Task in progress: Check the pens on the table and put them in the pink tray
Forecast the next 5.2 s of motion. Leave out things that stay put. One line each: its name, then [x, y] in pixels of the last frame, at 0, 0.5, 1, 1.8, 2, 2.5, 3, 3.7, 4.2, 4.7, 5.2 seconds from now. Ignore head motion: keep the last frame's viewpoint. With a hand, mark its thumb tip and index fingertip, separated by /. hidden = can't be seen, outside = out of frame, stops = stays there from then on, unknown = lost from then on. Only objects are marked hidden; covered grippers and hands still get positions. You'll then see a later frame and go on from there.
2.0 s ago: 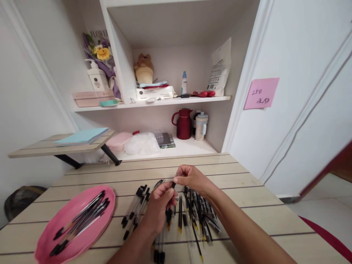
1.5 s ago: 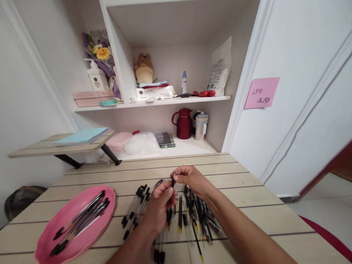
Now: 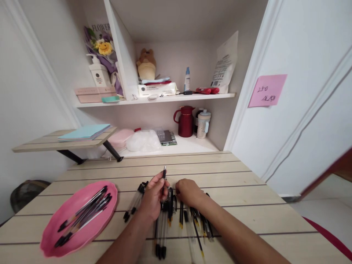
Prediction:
clear pen with black grip: [163, 184] [163, 184] [159, 182] [170, 188] [171, 189] [171, 189] [169, 185] [120, 170] [83, 212] hidden hidden
clear pen cap with black clip: hidden hidden hidden [184, 160] [180, 166] [177, 171] [174, 169] [130, 159] hidden hidden hidden
left hand: [165, 180]/[165, 173] [164, 180]/[165, 173] [159, 178]/[158, 174] [173, 186]/[176, 181] [174, 187]/[177, 183] [174, 186]/[177, 183] [172, 185]/[175, 184] [128, 174]/[128, 166] [76, 215]/[85, 204] [110, 200]/[115, 193] [160, 204]/[164, 202]
right hand: [181, 194]/[178, 194] [182, 191]/[180, 191] [174, 206]/[176, 197] [187, 158]/[188, 156] [180, 164]/[183, 162] [177, 168]/[180, 169] [173, 170]/[178, 176] [180, 164]/[179, 167] [179, 167]/[178, 169] [180, 167]/[179, 170] [184, 173]/[183, 176]

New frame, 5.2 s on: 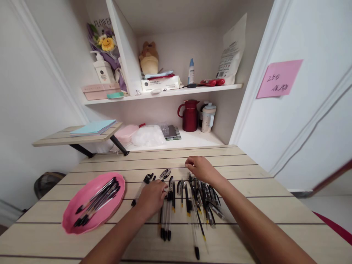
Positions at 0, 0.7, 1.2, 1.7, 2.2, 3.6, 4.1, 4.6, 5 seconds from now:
clear pen with black grip: [170, 216] [170, 216] [170, 216] [173, 219] [171, 205] [171, 173] [173, 176] [178, 181] [176, 179]
black ink refill: hidden hidden hidden hidden hidden hidden hidden [189, 176] [188, 164]
left hand: [165, 193]/[169, 192] [169, 188]/[170, 190] [172, 194]/[168, 196] [174, 203]/[170, 201] [171, 202]/[170, 202] [173, 168]/[174, 169] [176, 171]/[177, 172] [183, 177]/[183, 180] [183, 177]/[180, 175]
right hand: [187, 165]/[186, 168] [187, 173]/[187, 174] [186, 175]/[187, 176] [184, 178]/[185, 179] [180, 178]/[179, 180] [211, 194]/[203, 196] [209, 196]/[209, 200] [203, 172]/[200, 173] [192, 162]/[193, 164]

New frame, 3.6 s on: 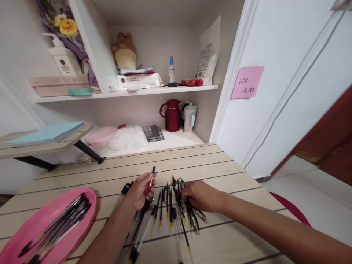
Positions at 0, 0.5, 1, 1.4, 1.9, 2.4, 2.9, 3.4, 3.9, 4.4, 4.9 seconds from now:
clear pen with black grip: [151, 183] [152, 187] [157, 195] [155, 192] [154, 191] [153, 193] [153, 194] [154, 193] [155, 196] [148, 190] [145, 188]
black ink refill: hidden hidden [171, 183] [169, 171] [178, 156] [178, 157] [176, 163] [164, 178] hidden hidden hidden
left hand: [154, 176]/[155, 176] [156, 179]/[158, 180] [164, 187]/[164, 189] [164, 187]/[160, 184] [162, 187]/[160, 184] [162, 188]/[160, 184] [164, 190]/[161, 186] [164, 189]/[161, 186] [165, 191]/[161, 188] [153, 184]/[157, 180] [147, 179]/[152, 175]
right hand: [193, 198]/[186, 202] [191, 202]/[192, 205] [185, 176]/[182, 178] [172, 169]/[174, 170] [177, 156]/[176, 158] [177, 159]/[176, 160] [172, 167]/[172, 169] [169, 169]/[169, 168] [165, 174]/[167, 177] [183, 191]/[181, 194] [179, 181]/[178, 182]

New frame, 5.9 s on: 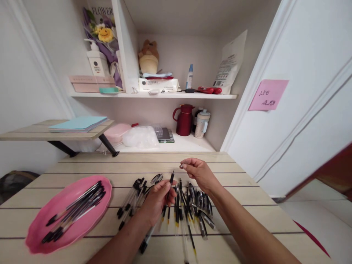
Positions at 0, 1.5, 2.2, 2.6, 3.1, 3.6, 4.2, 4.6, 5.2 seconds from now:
clear pen with black grip: [168, 189] [170, 194] [169, 192] [169, 194] [168, 192] [168, 191] [164, 187] [167, 190] [174, 196]
small metal pen tip: [181, 166] [178, 177] [176, 176] [175, 180] [174, 178] [172, 174] [168, 169] [172, 172] [183, 179]
left hand: [170, 184]/[175, 184] [174, 188]/[178, 190] [174, 188]/[176, 188] [177, 191]/[173, 191] [177, 193]/[171, 191] [174, 188]/[170, 188] [168, 182]/[170, 179] [171, 185]/[174, 183] [178, 193]/[183, 191]
right hand: [183, 169]/[181, 167] [177, 178]/[178, 177] [177, 178]/[176, 175] [174, 181]/[179, 180] [175, 179]/[175, 178] [180, 177]/[179, 174] [196, 201]/[196, 204] [190, 203]/[194, 204] [193, 167]/[193, 166]

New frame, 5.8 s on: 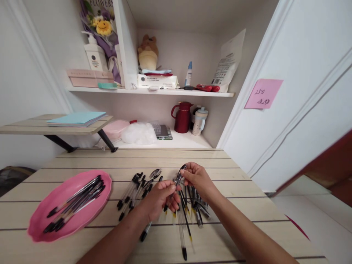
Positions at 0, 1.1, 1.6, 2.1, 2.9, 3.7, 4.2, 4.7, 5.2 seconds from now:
clear pen with black grip: [174, 188] [149, 172] [78, 200] hidden hidden hidden hidden hidden hidden
clear pen cap with black clip: [181, 172] [156, 162] hidden hidden hidden hidden hidden hidden hidden
clear pen barrel with black grip: hidden hidden hidden [151, 221] [151, 221] [151, 221] [153, 216] [160, 202] [155, 202]
left hand: [176, 186]/[180, 190] [149, 177]/[148, 174] [79, 188]/[79, 192] [150, 206]/[156, 202] [172, 187]/[172, 187] [157, 194]/[156, 196] [156, 208]/[155, 212] [163, 194]/[160, 194] [164, 193]/[163, 193]
right hand: [181, 171]/[184, 170] [183, 179]/[185, 185] [195, 182]/[197, 185] [195, 193]/[196, 197] [185, 187]/[184, 190] [178, 193]/[179, 183] [183, 185]/[181, 175] [181, 185]/[180, 180] [179, 194]/[178, 189]

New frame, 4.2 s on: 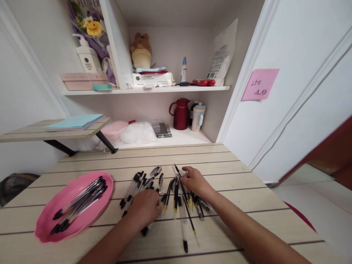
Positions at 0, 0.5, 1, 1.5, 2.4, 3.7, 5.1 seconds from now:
clear pen barrel with black grip: [154, 213] [159, 199] [155, 199] [152, 199] [156, 200] [158, 195] [150, 210]
black ink refill: [181, 178] [179, 177] [177, 184] [168, 196] [167, 193] [193, 176] [181, 171]
left hand: [158, 205]/[156, 209] [163, 191]/[160, 191] [164, 190]/[163, 190] [165, 187]/[161, 193] [168, 191]/[163, 194] [160, 199]/[163, 191] [138, 193]/[133, 197]
right hand: [183, 181]/[181, 171] [180, 181]/[179, 177] [179, 190]/[178, 185] [170, 208]/[170, 200] [173, 215]/[174, 210] [194, 188]/[197, 187] [180, 177]/[186, 180]

